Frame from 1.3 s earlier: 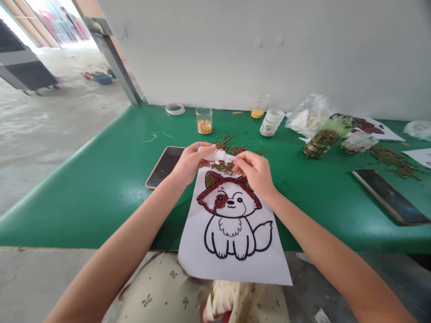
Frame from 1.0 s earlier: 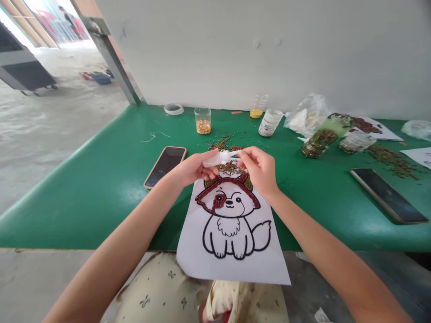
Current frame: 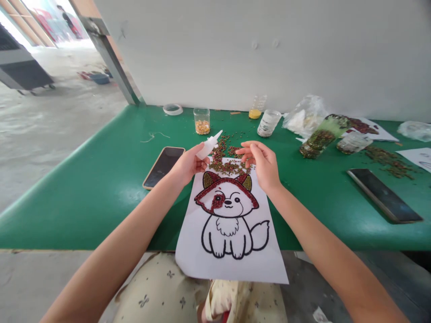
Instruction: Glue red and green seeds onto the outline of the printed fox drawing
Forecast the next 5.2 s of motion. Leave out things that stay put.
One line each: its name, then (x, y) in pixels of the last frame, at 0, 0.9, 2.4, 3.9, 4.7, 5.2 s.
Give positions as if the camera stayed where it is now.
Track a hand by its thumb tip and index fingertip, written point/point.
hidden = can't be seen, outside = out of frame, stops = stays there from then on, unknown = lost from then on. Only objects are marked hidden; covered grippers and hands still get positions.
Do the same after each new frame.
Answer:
small white glue bottle: (207, 147) (192, 138) (199, 143) stops
left hand: (204, 144)/(211, 153) (191, 137)/(199, 144) (200, 148)/(198, 140) (229, 163)/(232, 165) (226, 160)/(228, 161) (227, 163)/(229, 164)
right hand: (251, 143)/(242, 146) (237, 153)/(236, 157) (231, 161)/(230, 153) (232, 165)/(222, 149) (232, 162)/(226, 161) (232, 164)/(229, 164)

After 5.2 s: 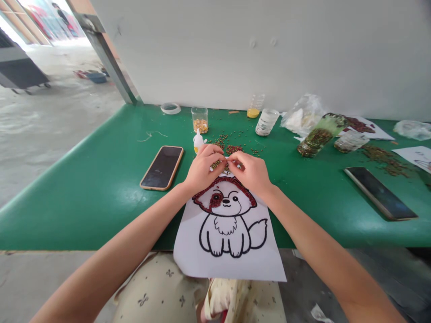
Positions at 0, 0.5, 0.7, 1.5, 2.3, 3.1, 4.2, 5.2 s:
right hand: (230, 163)/(227, 163) (236, 158)/(233, 158) (235, 159)/(232, 159) (231, 161)/(230, 152) stops

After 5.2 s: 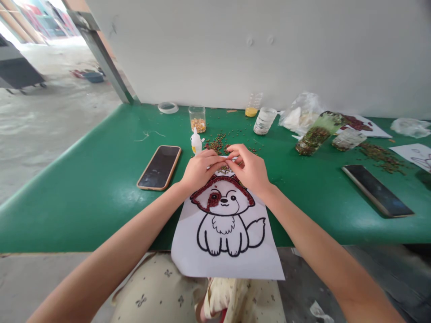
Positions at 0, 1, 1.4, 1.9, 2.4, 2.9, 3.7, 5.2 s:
left hand: (225, 163)/(227, 161) (225, 164)/(220, 166) (218, 155)/(223, 152) (208, 153)/(215, 148) (216, 150)/(214, 152) (179, 145)/(179, 151) (174, 159)/(176, 155) (184, 166)/(191, 156)
right hand: (228, 161)/(227, 151) (229, 160)/(226, 152) (229, 160)/(225, 150) (229, 157)/(228, 165) (226, 157)/(236, 164) (251, 144)/(249, 154) (255, 148)/(253, 157) (253, 149)/(251, 154)

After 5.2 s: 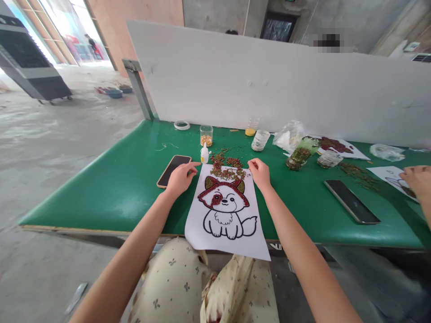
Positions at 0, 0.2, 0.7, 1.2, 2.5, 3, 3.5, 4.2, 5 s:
left hand: (195, 171)/(201, 164) (196, 172)/(201, 162) (196, 169)/(198, 162) (193, 165)/(192, 161) (192, 167)/(195, 167) (192, 167)/(195, 167) (193, 168)/(197, 168) (206, 169)/(213, 169) (207, 170)/(214, 168)
right hand: (250, 161)/(249, 166) (249, 161)/(248, 166) (249, 161)/(248, 166) (247, 167)/(237, 164) (231, 173)/(223, 169) (233, 172)/(228, 173) (231, 173)/(229, 175) (230, 171)/(227, 174) (228, 203)/(228, 208)

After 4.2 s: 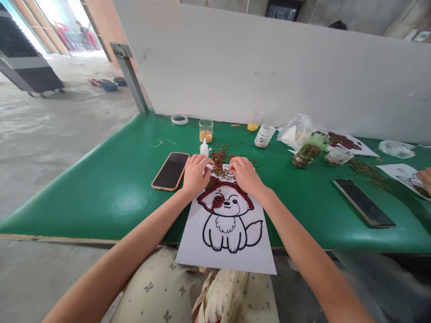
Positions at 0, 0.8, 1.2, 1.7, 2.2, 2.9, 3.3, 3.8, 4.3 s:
right hand: (233, 170)/(229, 173) (231, 206)/(231, 211) (227, 209)/(227, 214) (224, 210)/(226, 213) (224, 208)/(224, 213) (222, 208)/(223, 212) (220, 209)/(223, 212) (218, 207)/(220, 209) (218, 206)/(219, 209)

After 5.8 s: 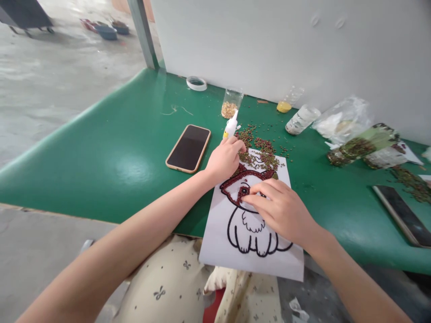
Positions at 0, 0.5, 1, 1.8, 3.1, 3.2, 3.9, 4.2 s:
right hand: (255, 200)/(244, 202) (254, 208)/(241, 204) (248, 199)/(248, 202) (244, 202)/(243, 205) (284, 141)/(280, 140) (282, 145)/(281, 145) (269, 148)/(264, 148) (267, 148)/(262, 150)

